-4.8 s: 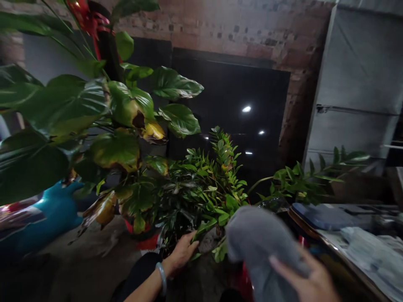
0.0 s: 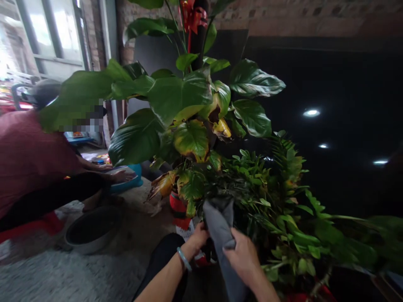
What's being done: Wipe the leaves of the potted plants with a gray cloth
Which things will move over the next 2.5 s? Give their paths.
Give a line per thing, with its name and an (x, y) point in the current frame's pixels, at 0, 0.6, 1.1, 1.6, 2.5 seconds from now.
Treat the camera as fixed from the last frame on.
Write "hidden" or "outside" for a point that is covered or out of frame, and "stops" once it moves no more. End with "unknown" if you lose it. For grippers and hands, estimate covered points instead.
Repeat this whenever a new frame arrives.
gray cloth: (221, 237) (210, 225) (201, 215) (226, 176) hidden

